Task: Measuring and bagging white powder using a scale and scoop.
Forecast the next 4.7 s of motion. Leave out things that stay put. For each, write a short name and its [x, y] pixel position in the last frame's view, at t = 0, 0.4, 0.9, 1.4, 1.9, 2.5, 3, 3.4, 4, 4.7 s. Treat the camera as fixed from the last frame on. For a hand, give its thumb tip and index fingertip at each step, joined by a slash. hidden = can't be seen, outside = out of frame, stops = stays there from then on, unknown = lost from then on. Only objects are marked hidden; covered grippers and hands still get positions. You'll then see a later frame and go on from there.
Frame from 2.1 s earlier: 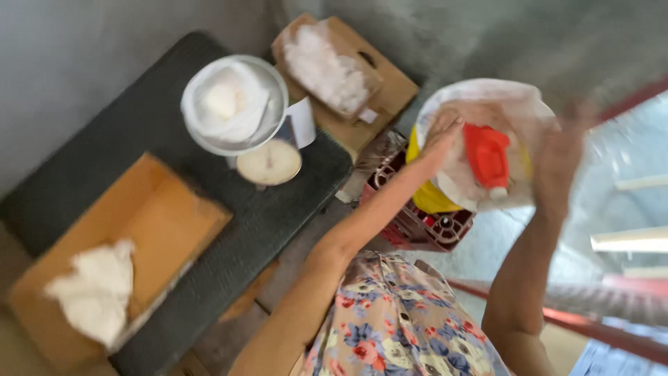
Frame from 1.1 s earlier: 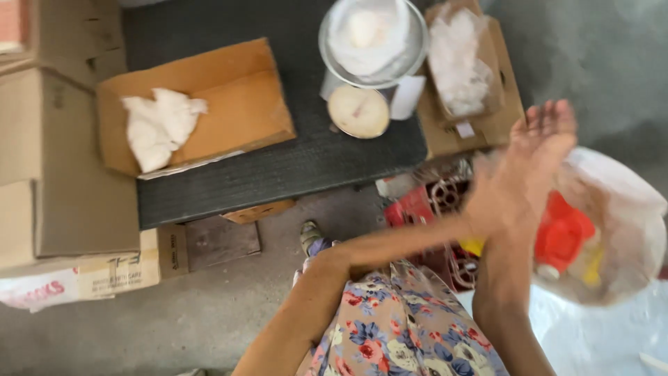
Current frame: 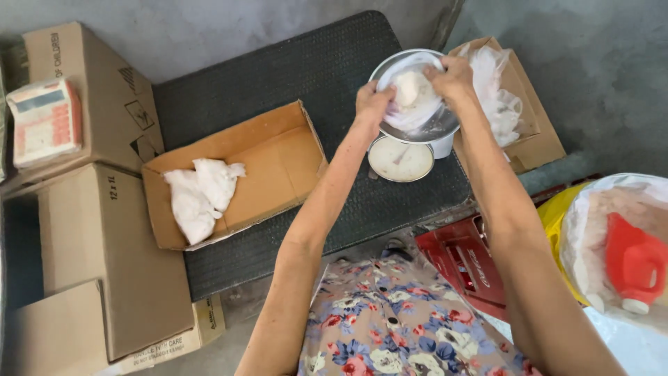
clear plastic bag of white powder: [410, 92] [405, 73] [410, 65] [430, 71] [414, 88] [397, 92] [405, 104] [411, 111] [401, 117] [411, 95]
left hand: [395, 86]/[394, 86] [380, 18]/[378, 15] outside [413, 9]/outside [418, 52]/[421, 22] [404, 130]/[388, 89] [409, 102]/[412, 102] [411, 101]/[404, 109] [410, 112]/[404, 106] [411, 77]/[411, 73]
right hand: [426, 71]/[433, 73] [435, 26]/[442, 19] [507, 24]/outside [390, 131]/[404, 74] [381, 96]/[390, 66] [367, 83]/[373, 68] [375, 65]/[384, 61] [491, 18]/[504, 6] [426, 110]/[433, 109] [400, 148]/[396, 163]

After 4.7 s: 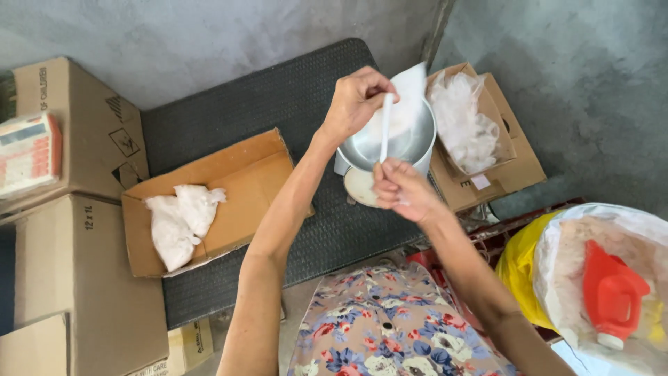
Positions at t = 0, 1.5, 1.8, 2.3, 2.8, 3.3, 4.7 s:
clear plastic bag of white powder: [395, 113] [392, 122] [394, 119] [394, 118] [397, 105] [385, 99] [368, 122]
left hand: [393, 96]/[393, 93] [372, 116]/[371, 115] [372, 117]/[371, 117] [371, 118]/[370, 118] [370, 113]/[371, 116] [365, 117]/[370, 119] [372, 131]/[371, 124]
right hand: [384, 164]/[381, 178] [406, 101]/[415, 96] [462, 49]/[460, 56] [435, 53]/[437, 47] [383, 139]/[376, 128] [371, 127]/[372, 119] [377, 126]/[379, 125]

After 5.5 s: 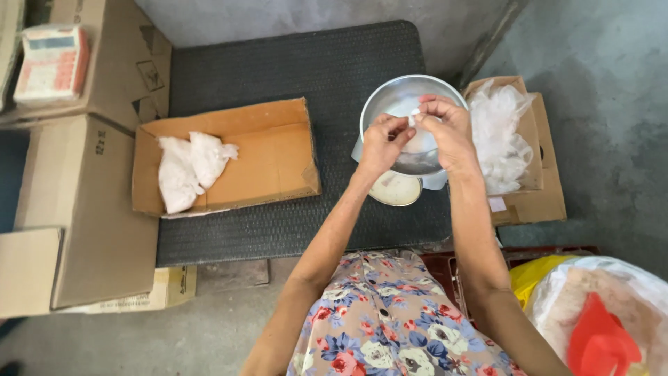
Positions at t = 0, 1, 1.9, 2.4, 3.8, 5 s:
clear plastic bag of white powder: [411, 127] [402, 117] [234, 182] [201, 179] [223, 187] [223, 187]
left hand: [413, 132]/[409, 122] [374, 131]/[353, 107] [219, 169]/[215, 172] [189, 168]/[177, 162] [333, 191]/[359, 186] [478, 226]/[484, 223]
right hand: [416, 119]/[417, 116] [411, 99]/[416, 94] [241, 171]/[240, 164] [212, 168]/[215, 164] [312, 220]/[312, 196] [533, 214]/[537, 218]

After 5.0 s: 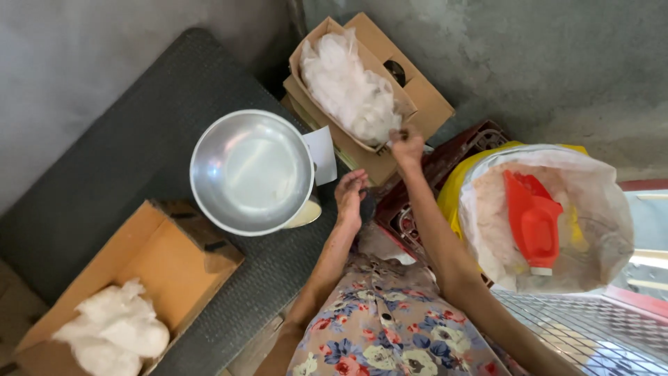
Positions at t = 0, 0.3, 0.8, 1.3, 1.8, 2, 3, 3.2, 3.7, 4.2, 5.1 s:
thin clear plastic bag: hidden [405, 122] [387, 131] [377, 127] [372, 116] [369, 115] [418, 90] [416, 110] [407, 154] [424, 235] [359, 304]
left hand: [359, 179]/[362, 173] [363, 165]/[366, 160] [378, 146]/[364, 130] [355, 136]/[350, 122] [379, 145]/[376, 150] [381, 144]/[381, 150] [367, 150]/[368, 149] [368, 118]/[368, 112] [380, 147]/[384, 146] [358, 210]/[364, 209] [329, 265]/[331, 269]
right hand: [392, 130]/[398, 130] [412, 124]/[414, 120] [380, 182]/[370, 168] [398, 140]/[400, 127] [392, 103]/[391, 96] [379, 113]/[382, 103] [447, 61]/[454, 47] [443, 74]/[452, 64] [425, 125]/[438, 113] [435, 204]/[446, 191] [382, 319]/[383, 311]

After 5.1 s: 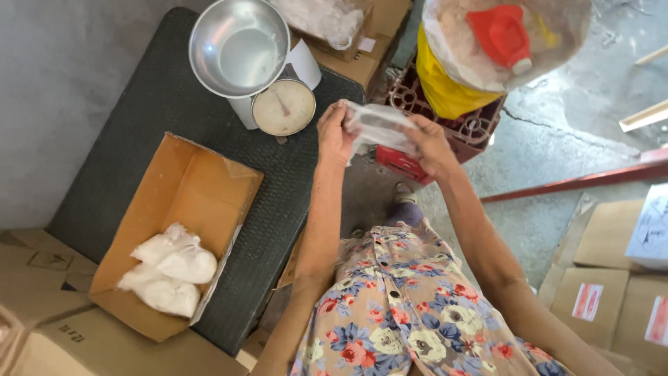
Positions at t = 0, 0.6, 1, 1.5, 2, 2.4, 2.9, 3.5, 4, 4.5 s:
thin clear plastic bag: [380, 127] [385, 139] [387, 140] [383, 132] [397, 121] [404, 93] outside outside outside outside
red plastic scoop: [500, 37] [500, 37] [500, 37] [500, 37] [500, 37] [500, 37] [501, 10] outside outside outside
left hand: [342, 102]/[345, 106] [346, 125]/[353, 127] [363, 121]/[365, 126] [346, 109]/[355, 111] [371, 119]/[372, 122] [369, 77]/[371, 80] outside outside outside outside
right hand: [403, 129]/[403, 125] [413, 124]/[410, 125] [421, 117]/[408, 118] [404, 146]/[408, 120] [432, 103]/[425, 94] [437, 95]/[431, 82] [530, 15]/outside outside outside outside

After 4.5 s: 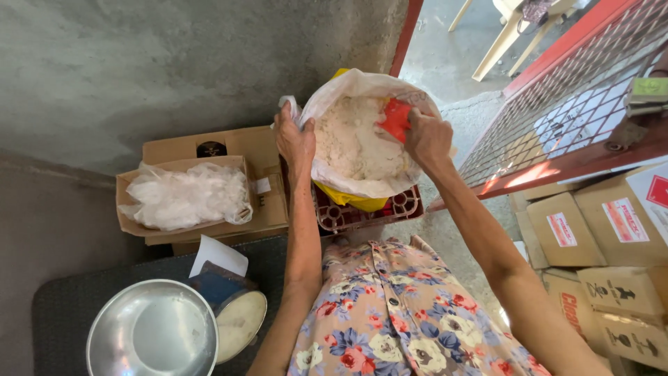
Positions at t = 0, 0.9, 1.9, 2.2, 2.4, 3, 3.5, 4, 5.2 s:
thin clear plastic bag: [289, 108] [291, 113] [293, 118] [296, 119] [290, 122] [273, 125] [307, 183] [291, 264] outside
red plastic scoop: [398, 119] [369, 116] [338, 130] [337, 127] [346, 127] [378, 156] [366, 196] [340, 227] [145, 375]
left hand: [313, 120]/[287, 101] [313, 124]/[290, 108] [309, 125]/[292, 112] [313, 128]/[296, 115] [307, 129]/[288, 116] [261, 118]/[262, 111] [338, 181]/[333, 163] [319, 288]/[311, 269] outside
right hand: [407, 128]/[414, 123] [378, 122]/[377, 118] [346, 137]/[352, 127] [348, 131]/[352, 121] [356, 133]/[362, 124] [397, 170]/[407, 167] [385, 219]/[394, 215] [352, 247]/[358, 242] outside

